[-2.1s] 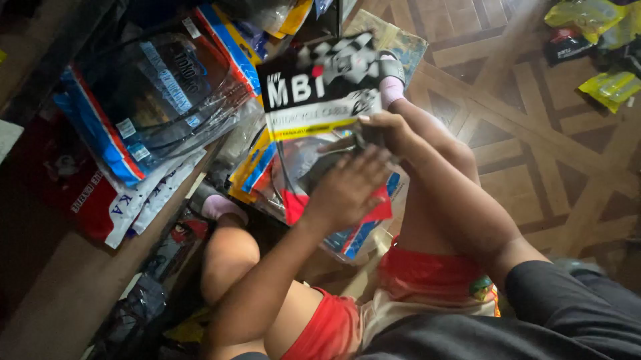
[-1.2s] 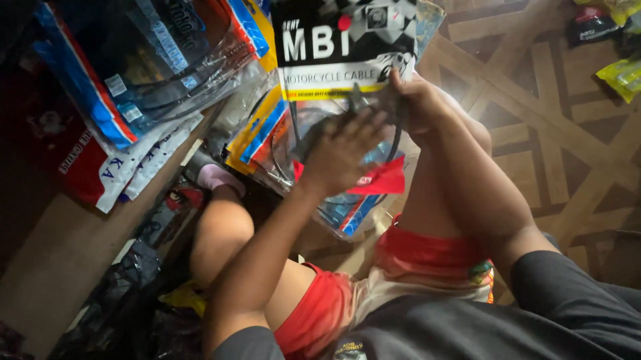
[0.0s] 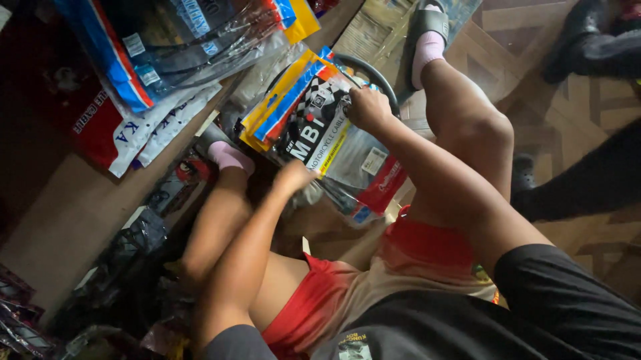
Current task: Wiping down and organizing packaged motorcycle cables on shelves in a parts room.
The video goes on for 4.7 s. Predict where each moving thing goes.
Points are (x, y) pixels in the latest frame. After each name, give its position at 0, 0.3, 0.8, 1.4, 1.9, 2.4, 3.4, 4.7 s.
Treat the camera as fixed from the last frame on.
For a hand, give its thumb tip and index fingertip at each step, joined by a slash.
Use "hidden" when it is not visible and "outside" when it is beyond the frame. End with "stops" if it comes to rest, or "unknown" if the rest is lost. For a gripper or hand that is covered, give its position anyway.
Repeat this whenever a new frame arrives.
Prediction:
black and red MBI cable packet: (346, 146) (315, 157) (355, 221) stops
grey wiping cloth: (303, 195) (293, 146) (278, 117) (259, 80) (259, 58) (277, 57) (306, 78) (309, 95)
clear blue-edged Toko cable packet: (175, 25) (175, 25) (189, 46) (165, 59) (338, 126) (328, 141) (328, 158) (343, 157)
left hand: (319, 174)/(311, 170) (302, 154)/(294, 122) (291, 132)/(280, 124) (269, 93)/(270, 89) (287, 88)/(259, 47) (339, 98)/(313, 48) (356, 127)/(337, 77) (362, 135)/(353, 91)
right hand: (350, 110)/(356, 101) (315, 93)/(312, 72) (268, 64)/(247, 34) (319, 28)/(310, 8) (410, 148)/(384, 76) (378, 172)/(346, 115) (364, 181)/(340, 164) (365, 181)/(341, 151)

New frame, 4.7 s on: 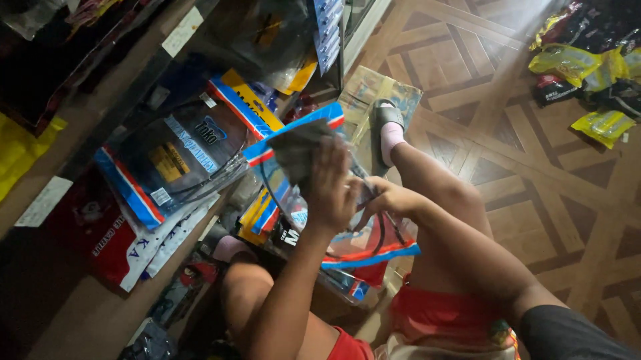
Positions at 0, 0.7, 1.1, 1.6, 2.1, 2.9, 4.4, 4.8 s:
grey wiping cloth: (302, 152) (289, 161) (320, 159) (338, 171) (337, 184) (302, 170) (321, 196) (321, 196)
clear blue-edged Toko cable packet: (329, 192) (322, 211) (325, 197) (330, 163) (359, 114) (331, 187) (327, 171) (317, 151)
left hand: (354, 175)/(338, 141) (322, 168)/(307, 136) (355, 181)/(343, 145) (368, 197)/(362, 161) (361, 214)/(366, 188) (330, 191)/(314, 155) (312, 169)/(306, 153) (337, 196)/(324, 167)
right hand: (370, 217)/(343, 194) (359, 235)/(327, 213) (363, 219)/(346, 201) (373, 174)/(342, 149) (408, 125)/(399, 94) (359, 184)/(331, 165) (336, 182)/(322, 154) (330, 187)/(322, 152)

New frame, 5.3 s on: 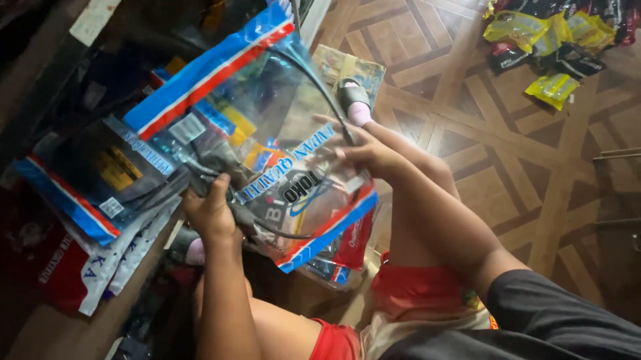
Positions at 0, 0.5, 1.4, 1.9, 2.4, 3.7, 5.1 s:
grey wiping cloth: (215, 165) (243, 154) (218, 155) (258, 144) (302, 154) (323, 160) (288, 168)
clear blue-edged Toko cable packet: (265, 145) (290, 133) (294, 195) (280, 200) (281, 154) (284, 148) (289, 151)
left hand: (223, 176)/(213, 162) (265, 174)/(247, 148) (247, 163)/(209, 137) (313, 179)/(292, 134) (328, 190)/(298, 145) (352, 191)/(352, 166) (333, 185)/(328, 147)
right hand: (342, 152)/(328, 118) (362, 167)/(339, 112) (339, 220)/(295, 183) (336, 225)/(304, 212) (343, 200)/(330, 183) (356, 137)/(327, 144) (346, 179)/(318, 135)

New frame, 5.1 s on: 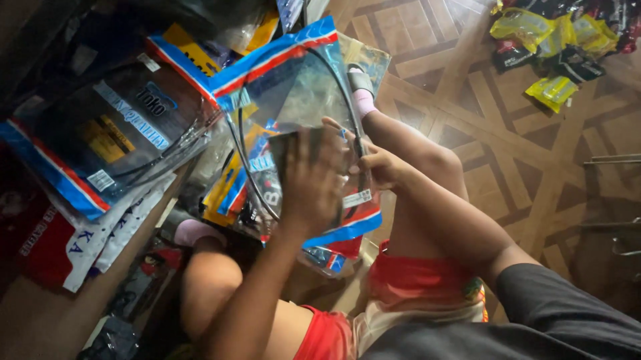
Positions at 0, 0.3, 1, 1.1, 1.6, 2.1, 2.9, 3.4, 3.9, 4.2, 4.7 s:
grey wiping cloth: (297, 155) (310, 147) (261, 185) (259, 199) (273, 237) (190, 209) (164, 203) (171, 194) (235, 169) (330, 184) (343, 150)
clear blue-edged Toko cable packet: (295, 140) (292, 154) (301, 170) (301, 177) (307, 195) (279, 223) (294, 189) stops
clear blue-edged Toko cable packet: (115, 125) (115, 125) (115, 125) (115, 125) (115, 125) (115, 125) (136, 133) (198, 114) (351, 188) (379, 178) (400, 176)
left hand: (341, 176)/(340, 137) (348, 181)/(348, 131) (241, 154)/(217, 155) (242, 175)/(217, 175) (256, 221)/(255, 216) (182, 217)/(172, 180) (155, 196)/(144, 187) (150, 191)/(152, 183) (229, 181)/(222, 175) (345, 197)/(340, 167) (358, 167)/(360, 145)
right hand: (354, 172)/(327, 126) (349, 169)/(325, 149) (352, 169)/(321, 144) (344, 168)/(328, 155) (334, 167)/(329, 152) (247, 184)/(237, 173) (192, 158)/(180, 147) (229, 100)/(234, 96) (397, 172)/(397, 157) (405, 167)/(408, 157) (416, 169)/(418, 161)

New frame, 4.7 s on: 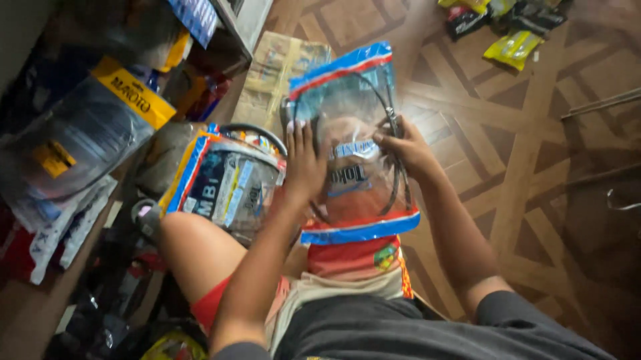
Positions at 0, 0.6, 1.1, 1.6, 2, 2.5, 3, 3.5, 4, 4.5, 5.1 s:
grey wiping cloth: (306, 135) (362, 102) (361, 123) (360, 144) (359, 161) (351, 177) (345, 190) (338, 204) (318, 127) hidden hidden
clear blue-edged Toko cable packet: (351, 148) (337, 168) (332, 170) (341, 162) (342, 147) (343, 149) (350, 164) (341, 172) (344, 178) (327, 167) (315, 172)
left hand: (327, 148)/(321, 126) (403, 113)/(398, 84) (389, 117)/(377, 90) (392, 206)/(396, 177) (395, 183)/(390, 148) (333, 205)/(332, 180) (320, 120)/(314, 105) (368, 229)/(363, 199) (347, 119)/(329, 102) (373, 221)/(371, 190) (346, 117)/(327, 94)
right hand: (377, 137)/(380, 128) (372, 155)/(372, 144) (365, 150)/(360, 138) (385, 141)/(374, 135) (381, 122)/(379, 130) (374, 127)/(365, 126) (371, 136)/(361, 134) (371, 147)/(364, 140) (365, 147)/(357, 142) (359, 143)/(348, 133) (351, 134)/(336, 133)

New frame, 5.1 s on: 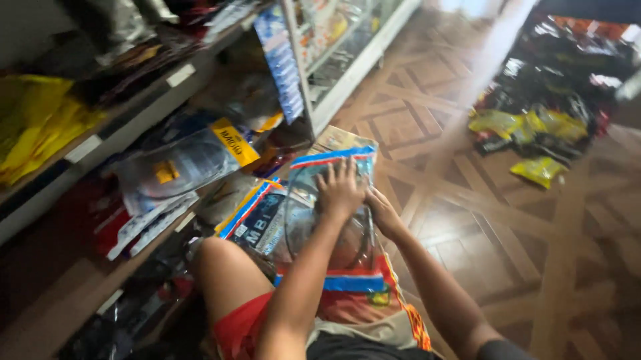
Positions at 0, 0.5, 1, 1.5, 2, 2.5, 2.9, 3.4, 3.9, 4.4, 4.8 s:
grey wiping cloth: hidden hidden (331, 221) (317, 217) (304, 214) hidden hidden hidden (365, 174) hidden hidden
clear blue-edged Toko cable packet: (330, 220) (351, 199) (336, 205) (347, 167) (350, 186) (351, 181) (358, 185) (353, 195) (340, 199) (349, 189) (354, 197)
left hand: (364, 176)/(351, 156) (329, 199)/(319, 188) (359, 254)/(345, 215) (318, 225)/(302, 206) (312, 214)/(299, 201) (352, 237)/(350, 209) (337, 161)/(320, 147) (363, 142)/(365, 131) (402, 190)/(390, 165) (386, 250)/(397, 234) (364, 159)/(354, 142)
right hand: (367, 191)/(354, 189) (367, 183)/(359, 182) (366, 214)/(341, 201) (387, 195)/(378, 174) (384, 204)/(380, 194) (383, 201)/(380, 190) (381, 201)/(375, 186) (379, 209)/(375, 196) (378, 213)/(375, 199) (394, 197)/(374, 193) (389, 202)/(380, 201)

